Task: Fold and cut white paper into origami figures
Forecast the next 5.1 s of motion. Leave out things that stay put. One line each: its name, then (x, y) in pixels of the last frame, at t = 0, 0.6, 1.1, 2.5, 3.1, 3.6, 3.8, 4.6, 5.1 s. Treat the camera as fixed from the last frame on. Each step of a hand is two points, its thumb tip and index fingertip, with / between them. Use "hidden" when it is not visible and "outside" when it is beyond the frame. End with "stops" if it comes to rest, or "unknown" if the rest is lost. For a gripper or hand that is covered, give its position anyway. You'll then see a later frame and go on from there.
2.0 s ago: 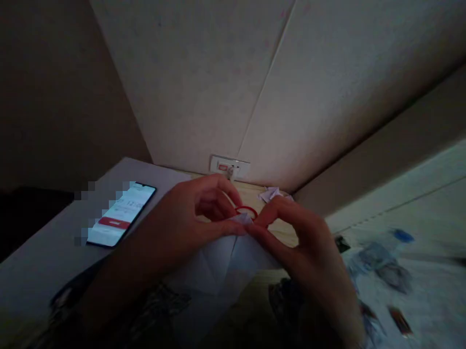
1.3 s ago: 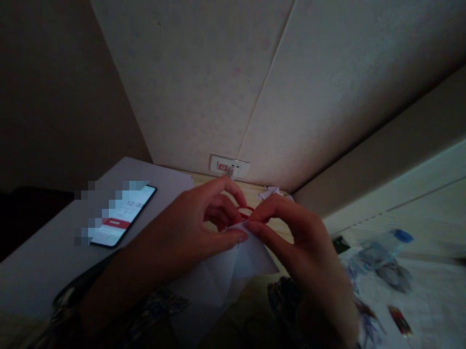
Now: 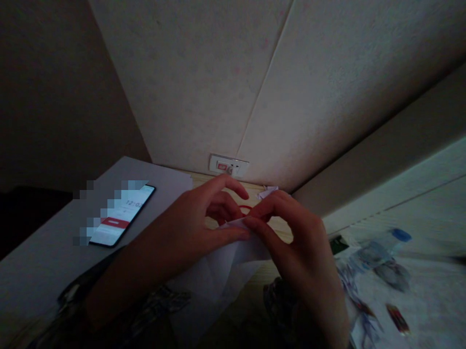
folded white origami paper: (233, 252) (234, 250) (244, 239) (241, 194) (248, 197) (245, 195) (244, 193) (246, 193) (244, 189)
left hand: (253, 231)/(247, 204) (251, 218)/(244, 230) (252, 217)/(245, 226) (230, 190)/(227, 181) (237, 201)/(237, 198) (234, 193)/(231, 190) (234, 195)/(230, 190) (233, 193)/(230, 190) (231, 192)/(227, 192)
right hand: (244, 215)/(249, 231) (254, 214)/(259, 231) (265, 208)/(270, 226) (260, 207)/(262, 213) (247, 213)/(249, 219) (252, 210)/(256, 224) (251, 209)/(263, 227) (252, 208)/(265, 227) (249, 215)/(253, 224)

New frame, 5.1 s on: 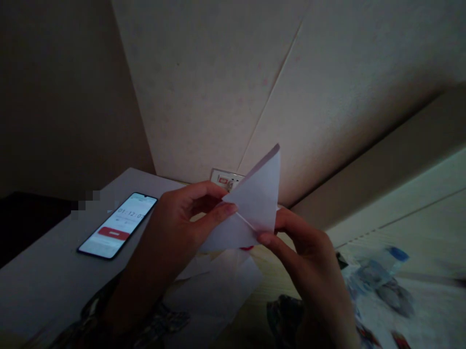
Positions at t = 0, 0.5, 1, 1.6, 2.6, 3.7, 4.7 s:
folded white origami paper: (249, 206) (245, 200) (251, 201) (251, 209) (248, 220) (253, 239) (257, 235)
left hand: (238, 207)/(235, 208) (236, 203)/(232, 204) (244, 201)/(239, 201) (247, 218)/(245, 209) (241, 222)/(233, 230) (242, 233)/(233, 244) (238, 216)/(252, 229)
right hand: (254, 230)/(257, 239) (255, 228)/(264, 243) (258, 223)/(264, 242) (257, 225)/(270, 243) (253, 226)/(256, 233) (274, 218)/(274, 241) (263, 221)/(260, 234)

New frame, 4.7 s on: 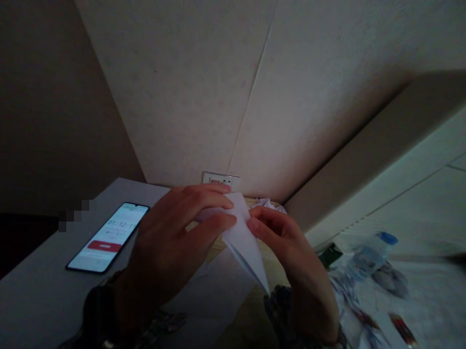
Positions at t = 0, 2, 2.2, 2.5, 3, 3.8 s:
folded white origami paper: (240, 233) hidden (213, 229) (231, 237) (219, 224) (212, 212)
red-handled scissors: (233, 242) (233, 242) (233, 242) (233, 242) (233, 242) (240, 236)
right hand: (244, 218)/(246, 232) (274, 212)/(272, 214) (266, 212)/(267, 202) (246, 224)/(244, 233) (261, 213)/(262, 207) (241, 225)/(238, 224)

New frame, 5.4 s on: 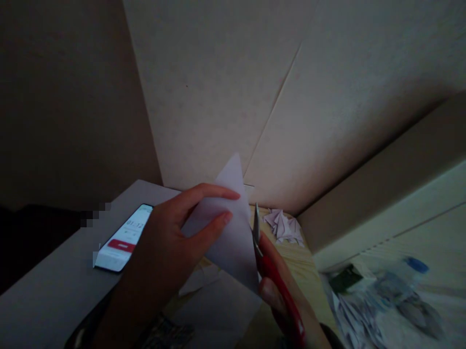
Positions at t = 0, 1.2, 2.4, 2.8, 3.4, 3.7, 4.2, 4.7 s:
folded white origami paper: (229, 228) (234, 234) (233, 231) (238, 238) (233, 228) (229, 219) (231, 219) (263, 235)
red-handled scissors: hidden hidden (267, 256) (266, 249) (266, 241) (264, 242) (259, 246) hidden
left hand: (227, 212)/(236, 202) (232, 216)/(239, 207) (231, 217)/(241, 209) (237, 224)/(246, 218) (231, 221)/(237, 208) (222, 221)/(234, 200) (222, 223)/(234, 208) (218, 190)/(221, 189)

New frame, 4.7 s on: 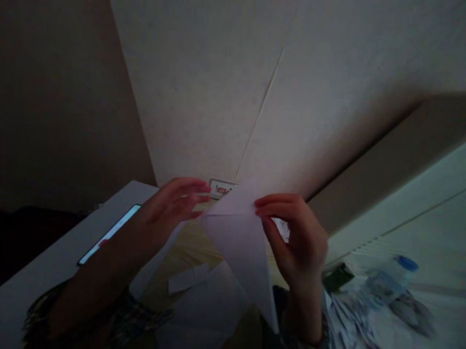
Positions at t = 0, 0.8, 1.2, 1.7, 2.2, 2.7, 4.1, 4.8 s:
folded white origami paper: (242, 233) (239, 236) (241, 228) (240, 229) (241, 228) (241, 216) (237, 206) (236, 220)
left hand: (200, 190)/(206, 189) (224, 228)/(224, 212) (218, 224)/(218, 211) (215, 219)/(220, 211) (214, 214)/(222, 203) (211, 207)/(209, 202) (206, 210)/(210, 204) (210, 217)/(216, 203)
right hand: (263, 214)/(255, 219) (247, 230)/(249, 235) (250, 225)/(253, 240) (250, 224)/(256, 243) (246, 225)/(245, 232) (246, 229)/(248, 239) (262, 224)/(269, 225) (250, 236)/(253, 212)

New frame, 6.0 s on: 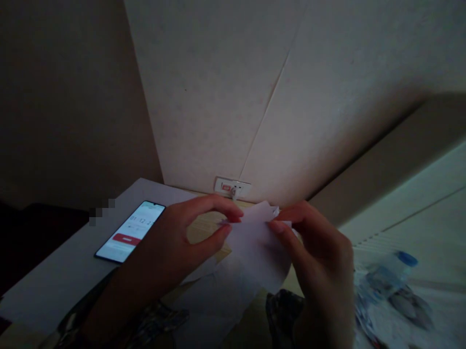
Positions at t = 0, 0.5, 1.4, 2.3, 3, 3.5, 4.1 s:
folded white origami paper: (258, 238) (258, 255) (249, 220) (240, 219) (243, 219) (243, 220) (242, 215)
left hand: (231, 224)/(240, 224) (238, 241)/(241, 242) (245, 222)/(243, 200) (229, 201)/(233, 196) (220, 197)/(233, 195) (215, 194)/(236, 183) (220, 199)/(230, 180)
right hand: (270, 220)/(271, 234) (259, 222)/(258, 237) (268, 213)/(298, 185) (259, 223)/(249, 219) (272, 228)/(246, 221) (277, 230)/(248, 228) (289, 222)/(258, 215)

